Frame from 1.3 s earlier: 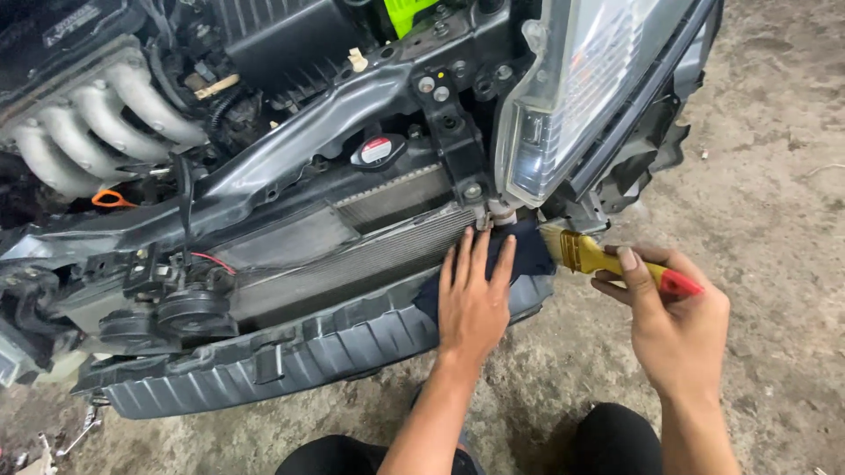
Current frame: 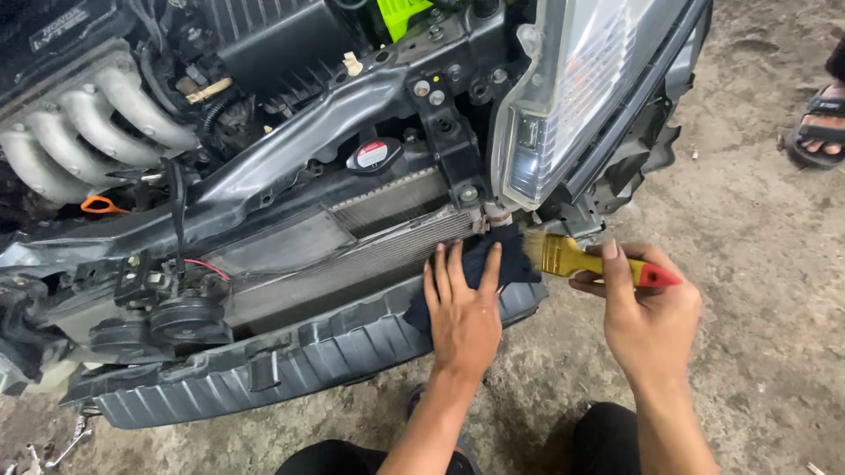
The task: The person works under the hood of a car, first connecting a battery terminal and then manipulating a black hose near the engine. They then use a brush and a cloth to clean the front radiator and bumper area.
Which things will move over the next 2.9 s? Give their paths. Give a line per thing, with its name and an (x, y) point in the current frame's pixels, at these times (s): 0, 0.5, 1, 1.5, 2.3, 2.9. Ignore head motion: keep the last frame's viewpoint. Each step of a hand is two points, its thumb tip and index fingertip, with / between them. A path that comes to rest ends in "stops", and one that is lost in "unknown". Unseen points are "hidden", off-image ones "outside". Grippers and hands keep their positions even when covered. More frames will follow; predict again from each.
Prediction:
yellow paintbrush with red tip: (597, 263) (626, 234) (612, 248) (577, 258) (627, 240) (638, 237)
dark navy cloth: (475, 274) (459, 290) (456, 294) (458, 288) (514, 267) (517, 262)
left hand: (491, 292)/(495, 246) (468, 317)/(473, 268) (465, 314)/(471, 270) (468, 310)/(474, 265) (522, 276)/(541, 243) (524, 283)/(543, 236)
right hand: (609, 248)/(601, 256) (631, 224)/(623, 237) (622, 231)/(615, 246) (590, 246)/(583, 257) (668, 216)/(649, 234) (670, 216)/(644, 230)

